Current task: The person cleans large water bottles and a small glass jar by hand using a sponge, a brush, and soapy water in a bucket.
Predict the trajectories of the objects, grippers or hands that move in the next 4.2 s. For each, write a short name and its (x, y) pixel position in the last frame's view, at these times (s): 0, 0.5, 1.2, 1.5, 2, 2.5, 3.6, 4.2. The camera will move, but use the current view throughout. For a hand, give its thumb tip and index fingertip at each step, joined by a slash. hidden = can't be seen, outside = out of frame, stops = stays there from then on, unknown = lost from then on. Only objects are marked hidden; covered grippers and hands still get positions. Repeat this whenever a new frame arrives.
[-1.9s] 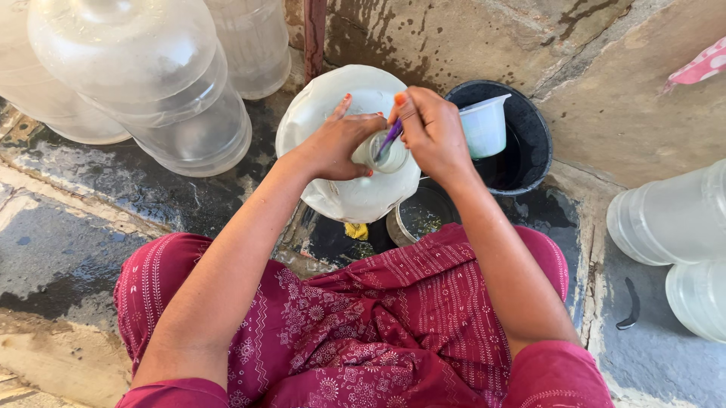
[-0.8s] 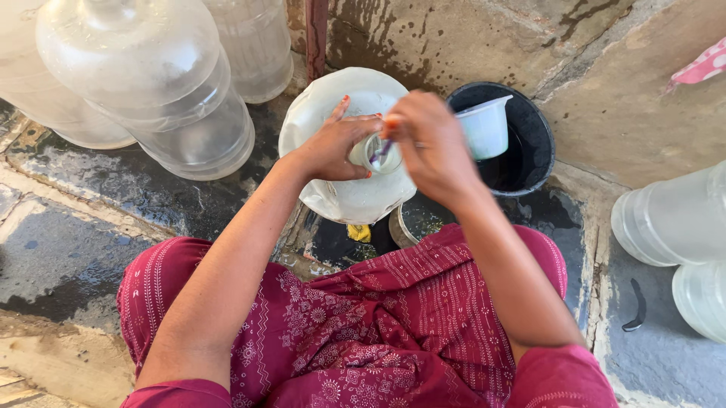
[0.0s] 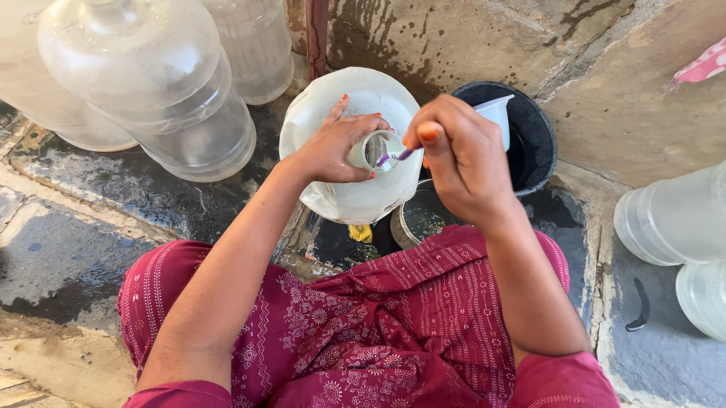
large dented translucent water bottle: (352, 146) (339, 148) (334, 147) (341, 145) (343, 147) (343, 149) (341, 157) (339, 158)
purple and teal toothbrush: (406, 152) (374, 145) (365, 145) (404, 148) (444, 141) (433, 134) (439, 150) (403, 144)
left hand: (366, 178)/(385, 130) (358, 176)/(371, 118) (357, 175)/(375, 124) (355, 174)/(373, 128) (355, 176)/(372, 131) (367, 174)/(375, 125) (363, 184)/(376, 136) (367, 180)/(377, 134)
right hand: (416, 122)/(411, 137) (380, 132)/(376, 128) (379, 121)/(379, 128) (433, 127)/(422, 135) (426, 132)/(420, 138) (414, 118)/(410, 125) (425, 132)/(420, 139) (403, 131)/(400, 134)

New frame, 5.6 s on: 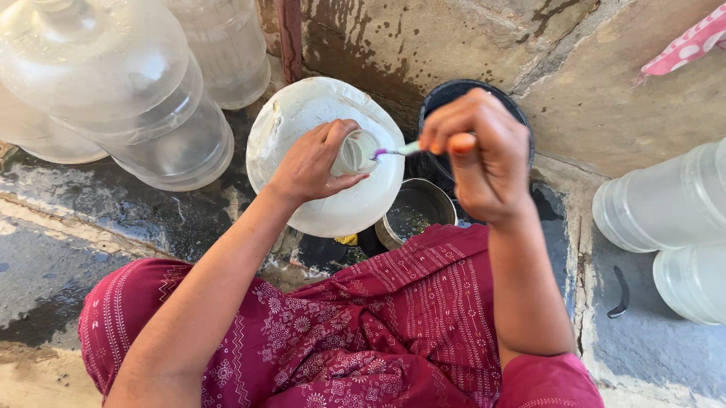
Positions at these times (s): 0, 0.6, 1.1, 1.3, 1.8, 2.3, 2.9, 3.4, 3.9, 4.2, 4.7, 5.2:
large dented translucent water bottle: (326, 158) (328, 162) (330, 160) (329, 158) (311, 159) (314, 154) (308, 147) (299, 144) (300, 153) (297, 145) stops
purple and teal toothbrush: (408, 148) (364, 161) (368, 151) (386, 142) (430, 190) (408, 223) stops
yellow sponge: (346, 239) (346, 239) (346, 239) (346, 239) (346, 239) hidden hidden (401, 167) (380, 143) (370, 131) (359, 92) (353, 87)
left hand: (365, 179)/(355, 128) (347, 191)/(364, 138) (349, 185)/(364, 132) (349, 182)/(362, 134) (339, 169)/(342, 111) (355, 159)/(347, 113) (348, 156)/(341, 101) (347, 152)/(337, 98) (353, 163)/(345, 116) (342, 140)/(325, 102) (322, 123)/(310, 96) (318, 124)/(306, 99)
right hand: (438, 133)/(429, 144) (382, 150)/(371, 146) (385, 137)/(379, 134) (420, 126)/(404, 128) (416, 170)/(411, 169) (353, 232)/(343, 215) (357, 203)/(354, 198) (441, 164)/(431, 148) (356, 137)/(362, 100) (374, 146)/(379, 128) (367, 106)/(370, 100) (361, 92)/(362, 84)

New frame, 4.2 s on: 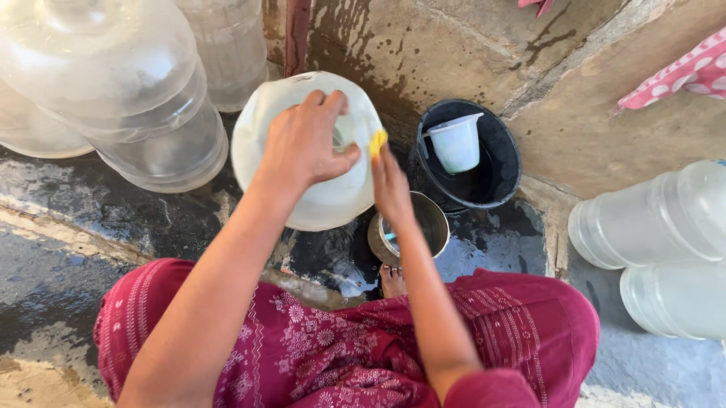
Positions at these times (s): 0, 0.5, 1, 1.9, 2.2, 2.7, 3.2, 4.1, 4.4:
large dented translucent water bottle: (307, 152) (307, 153) (303, 152) (302, 167) (295, 146) (293, 147) (284, 143) (311, 158) (303, 157)
yellow sponge: (378, 143) (378, 105) (371, 99) (356, 110) (294, 191) (345, 174) (338, 181) (368, 140) (343, 185)
left hand: (352, 150)/(338, 112) (334, 132)/(325, 105) (331, 132)/(321, 108) (335, 141)/(332, 115) (316, 116)/(301, 87) (309, 109)/(293, 84) (292, 94)/(274, 73) (276, 88)/(243, 86) (250, 95)/(224, 90)
right hand: (376, 158)/(380, 141) (374, 119)/(378, 114) (370, 106)/(371, 98) (350, 134)/(355, 105) (281, 243)/(288, 196) (322, 210)/(348, 169) (319, 207)/(345, 163) (331, 180)/(363, 135) (307, 237)/(338, 176)

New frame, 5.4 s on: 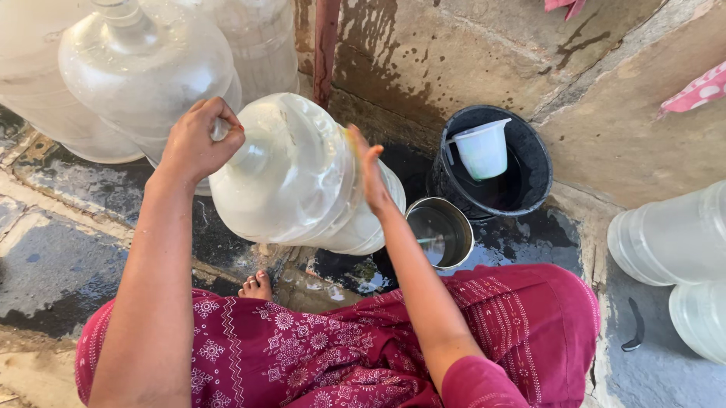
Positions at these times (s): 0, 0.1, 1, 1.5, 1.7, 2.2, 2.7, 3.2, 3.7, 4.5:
large dented translucent water bottle: (304, 173) (303, 171) (305, 164) (306, 164) (310, 159) (309, 163) (309, 157) (307, 163) (301, 170) (306, 167)
yellow sponge: (349, 138) (333, 127) (354, 168) (376, 161) (333, 161) (347, 129) (355, 149) (323, 111) (314, 130) (389, 172)
left hand: (238, 136)/(230, 128) (235, 125)/(225, 119) (231, 117)/(223, 115) (239, 121)/(224, 119) (234, 115)/(220, 116) (247, 118)/(233, 118) (247, 113)/(233, 114) (271, 123)/(243, 116) (235, 116)/(221, 122) (229, 115)/(210, 116)
right hand: (381, 154)/(356, 131) (355, 160)/(338, 125) (352, 192)/(354, 157) (394, 164)/(379, 151) (336, 211)/(340, 164) (374, 141)/(349, 121) (332, 175)/(359, 147) (296, 153)/(308, 113) (301, 182)/(315, 130) (393, 171)/(385, 159)

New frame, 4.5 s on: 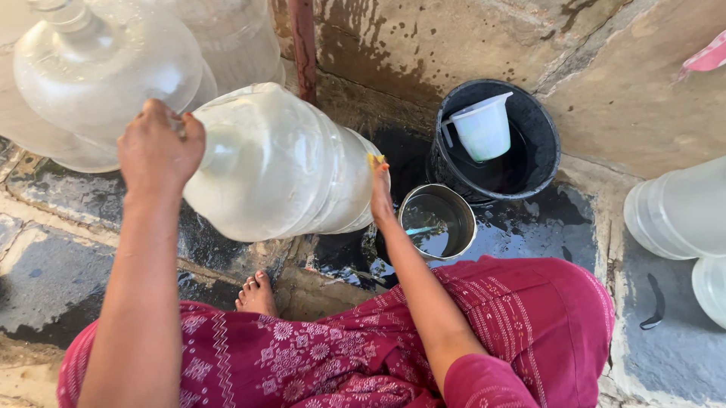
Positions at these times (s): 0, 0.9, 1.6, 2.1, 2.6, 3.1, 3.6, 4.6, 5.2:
large dented translucent water bottle: (280, 164) (275, 173) (274, 180) (262, 172) (251, 174) (259, 169) (282, 163) (287, 159) (287, 155)
yellow sponge: (375, 162) (313, 141) (386, 184) (375, 162) (291, 156) (370, 202) (345, 143) (303, 172) (272, 192)
left hand: (187, 116)/(168, 118) (157, 135)/(145, 134) (144, 142)/(134, 144) (130, 143)/(121, 152) (114, 142)/(97, 147) (130, 139)/(112, 141) (196, 151)/(148, 134) (205, 119)/(184, 120) (227, 109)/(200, 103)
right hand: (378, 161)/(371, 148) (321, 179)/(321, 151) (403, 172)/(370, 173) (381, 167)/(375, 162) (292, 211)/(294, 162) (396, 184)/(364, 185) (341, 164)/(340, 146) (298, 196)/(313, 161) (248, 247)/(256, 187)

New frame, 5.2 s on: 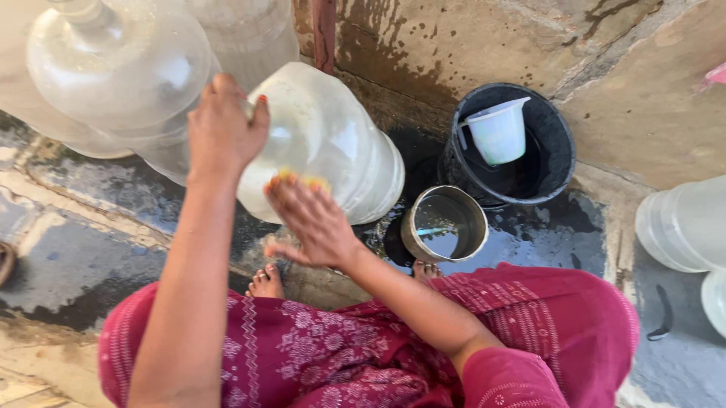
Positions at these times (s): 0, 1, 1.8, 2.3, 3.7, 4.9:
large dented translucent water bottle: (315, 147) (319, 143) (309, 148) (310, 156) (290, 152) (287, 157)
yellow sponge: (299, 182) (316, 155) (348, 178) (381, 151) hidden (385, 156)
left hand: (261, 100)/(236, 94) (265, 95)/(254, 95) (223, 111)/(221, 106) (223, 124)/(222, 124) (180, 134)/(172, 135) (170, 129)/(159, 137)
right hand: (275, 235)/(285, 177) (300, 205)/(306, 159) (324, 232)/(352, 173) (384, 162)/(386, 141) (412, 164)/(380, 171) (379, 161)/(394, 145)

